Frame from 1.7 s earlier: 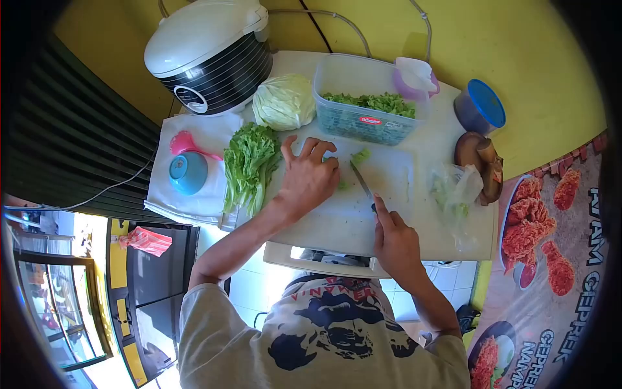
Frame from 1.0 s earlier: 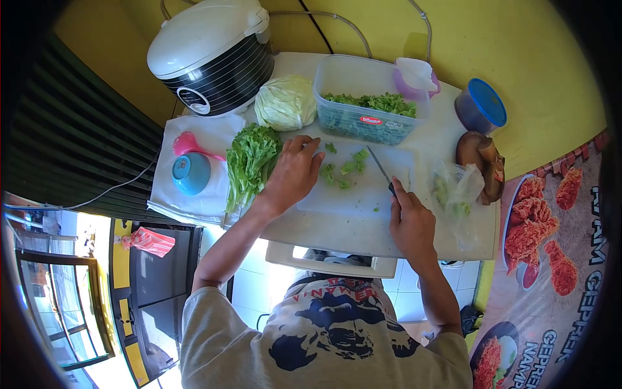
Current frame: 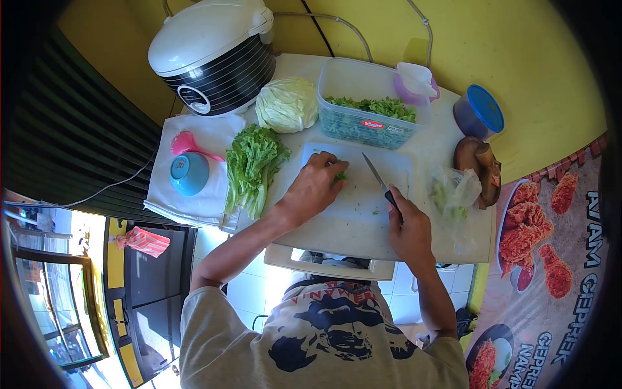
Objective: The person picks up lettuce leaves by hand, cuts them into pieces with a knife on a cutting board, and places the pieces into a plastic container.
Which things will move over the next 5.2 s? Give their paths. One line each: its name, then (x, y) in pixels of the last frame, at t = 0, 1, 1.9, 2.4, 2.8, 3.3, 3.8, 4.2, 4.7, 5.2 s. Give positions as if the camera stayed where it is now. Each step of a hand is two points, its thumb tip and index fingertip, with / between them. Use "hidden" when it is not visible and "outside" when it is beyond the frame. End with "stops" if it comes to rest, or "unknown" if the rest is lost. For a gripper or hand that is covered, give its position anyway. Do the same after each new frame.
black-handled kitchen knife: (380, 181) (379, 185) (378, 182) (382, 181) (384, 181) (388, 167) (407, 168) (408, 166) (397, 172) (386, 168)
large green lettuce leaf: hidden hidden (255, 168) (257, 147) (268, 153) (346, 180) (344, 188) (354, 188) (351, 201) (336, 178)
left hand: (341, 184)/(346, 162) (369, 103)/(372, 97) (261, 200)/(252, 197) (244, 169)/(256, 174) (281, 184)/(290, 167) (347, 216)/(348, 193) (348, 191)/(352, 176) (343, 189)/(349, 178) (360, 212)/(357, 191) (350, 182)/(347, 174)
right hand: (390, 208)/(391, 186) (389, 213)/(389, 187) (388, 207)/(391, 197) (390, 208)/(394, 196) (387, 209)/(393, 198) (358, 204)/(361, 195) (380, 200)/(377, 192) (374, 194)/(375, 192) (369, 203)/(368, 191) (354, 202)/(362, 199)

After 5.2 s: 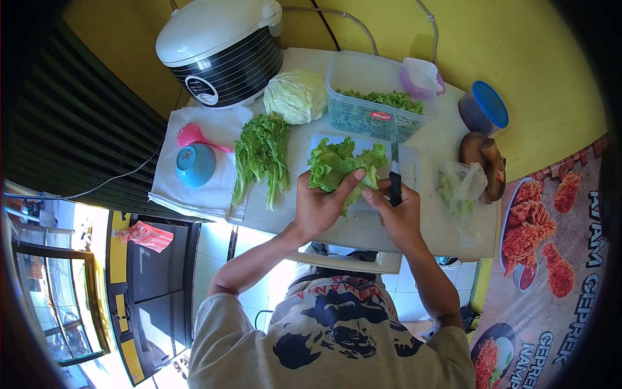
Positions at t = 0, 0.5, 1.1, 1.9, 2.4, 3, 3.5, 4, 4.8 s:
black-handled kitchen knife: (395, 159) (407, 159) (403, 157) (369, 156) (369, 188) (371, 201) (365, 193) (364, 192) (403, 165)
large green lettuce leaf: (345, 168) (339, 179) (338, 206) (344, 189) (345, 189) (343, 190) (340, 188) (341, 189) (342, 196)
pale lettuce stem piece: hidden hidden hidden hidden hidden hidden (368, 163) (368, 163) (391, 166)
left hand: (360, 171)/(357, 163) (343, 184)/(323, 146) (354, 190)/(348, 189) (344, 208)/(350, 186) (349, 216)/(355, 187) (342, 211)/(353, 188) (338, 210)/(355, 187) (337, 210)/(355, 189) (341, 182)/(346, 159)
right hand: (363, 193)/(371, 190) (383, 185)/(376, 188) (373, 190)/(376, 176) (371, 181)/(376, 169) (381, 229)/(380, 195) (389, 238)/(380, 206) (383, 230)/(375, 196) (383, 231)/(375, 197) (403, 182)/(408, 166)

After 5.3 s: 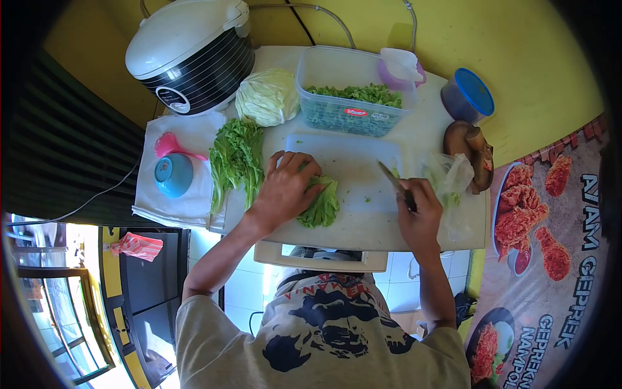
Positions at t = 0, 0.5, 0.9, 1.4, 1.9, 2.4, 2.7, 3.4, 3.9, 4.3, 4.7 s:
black-handled kitchen knife: (396, 183) (473, 200) (495, 181) (366, 162) (378, 159) (363, 152) (357, 154) (361, 154) (344, 175) stops
large green lettuce leaf: (319, 199) (320, 199) (325, 198) (332, 200) (340, 178) (332, 174) (334, 175) (333, 174) (333, 173) stops
pale lettuce stem piece: (397, 175) (456, 198) hidden hidden hidden hidden hidden hidden hidden hidden hidden
left hand: (318, 187)/(316, 173) (318, 185)/(313, 176) (327, 184)/(322, 172) (336, 182)/(333, 175) (334, 185)/(327, 178) (318, 174)/(306, 156) (324, 172)/(318, 141) (327, 150)/(321, 140) (317, 188)/(318, 167) (321, 188)/(320, 167) (323, 186)/(321, 167)
right hand: (399, 195)/(400, 184) (463, 201)/(464, 201) (462, 187)/(466, 176) (346, 197)/(347, 192) (353, 171)/(355, 165) (349, 160)/(350, 153) (349, 161)/(344, 154) (345, 168)/(349, 144) (362, 207)/(354, 176) (359, 219)/(347, 183) (358, 218)/(345, 181)

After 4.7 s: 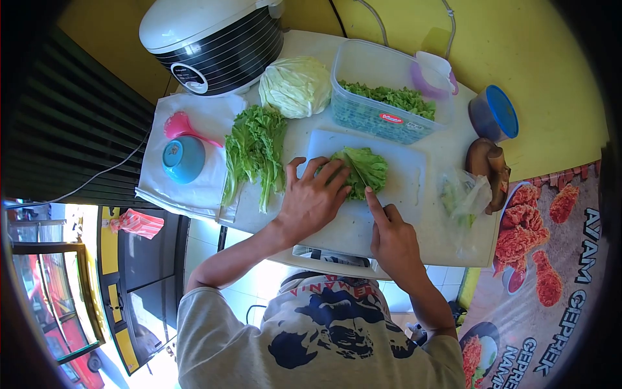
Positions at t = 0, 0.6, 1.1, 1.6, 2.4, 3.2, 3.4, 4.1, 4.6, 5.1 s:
black-handled kitchen knife: (363, 181) (356, 168) (390, 222) (378, 184) (378, 157) (365, 187) (356, 185) (346, 166) (378, 214) (373, 204)
left hand: (345, 189)/(345, 170) (344, 191)/(344, 171) (344, 190)/(347, 170) (338, 169)/(340, 146) (358, 180)/(357, 164) (337, 188)/(339, 166) (337, 192)/(338, 167) (338, 191)/(339, 167) (337, 191)/(338, 168) (333, 203)/(335, 171)
right hand: (375, 227)/(369, 188) (375, 215)/(364, 172) (409, 263)/(400, 229) (395, 225)/(393, 191) (368, 186)/(372, 179) (373, 221)/(376, 190) (368, 221)/(367, 192) (362, 202)/(354, 169) (392, 252)/(386, 221) (386, 237)/(385, 210)

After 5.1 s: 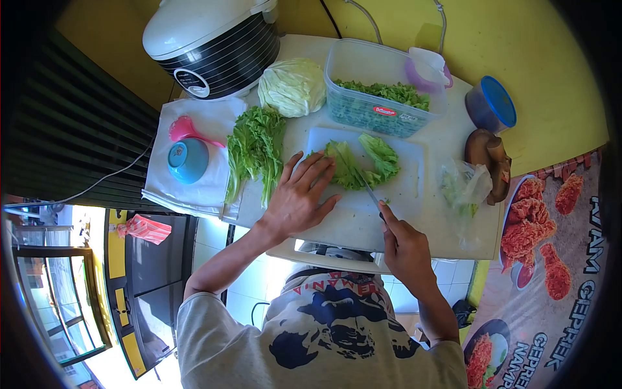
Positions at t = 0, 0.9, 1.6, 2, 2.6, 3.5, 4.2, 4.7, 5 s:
black-handled kitchen knife: (372, 196) (343, 175) (372, 214) (374, 191) (354, 195) (332, 184) (341, 197) (350, 196) (357, 189)
left hand: (333, 197)/(333, 166) (331, 200)/(332, 171) (332, 203)/(332, 173) (321, 184)/(310, 153) (319, 175)/(322, 162) (315, 186)/(315, 173) (316, 184)/(315, 173) (309, 182)/(309, 170) (314, 169)/(307, 158)
right hand: (387, 229)/(384, 201) (362, 210)/(351, 180) (388, 249)/(382, 220) (386, 227)/(385, 197) (371, 235)/(366, 203) (348, 225)/(343, 191) (354, 237)/(348, 201) (367, 236)/(363, 205) (370, 232)/(369, 200)

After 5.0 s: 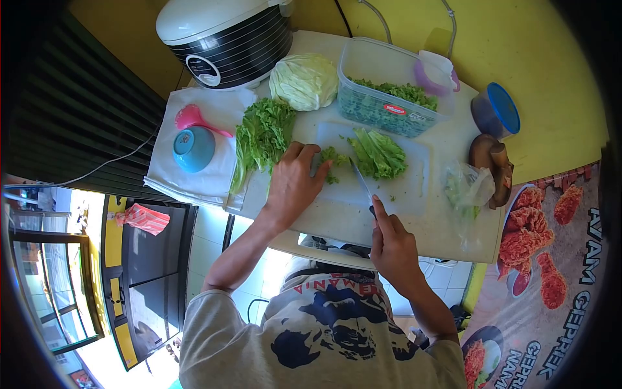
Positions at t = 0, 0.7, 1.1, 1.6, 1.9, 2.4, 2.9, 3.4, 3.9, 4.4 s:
black-handled kitchen knife: (364, 185) (367, 185) (354, 184) (346, 164) (341, 164) (336, 156) (348, 160) (347, 165) (345, 163) (344, 161)
left hand: (322, 163)/(315, 152) (336, 159)/(332, 154) (329, 156)/(329, 146) (321, 141)/(320, 134) (323, 143)/(320, 138) (321, 146)/(318, 141) (322, 149)/(318, 145) (328, 139)/(325, 126) (327, 144)/(323, 132) (319, 145)/(317, 142)
right hand: (374, 229)/(375, 196) (377, 222)/(376, 191) (368, 224)/(365, 192) (356, 208)/(358, 172) (351, 207)/(351, 171) (349, 201)/(345, 161) (358, 204)/(359, 166) (356, 207)/(357, 170) (356, 204)/(353, 168) (354, 205)/(353, 167)

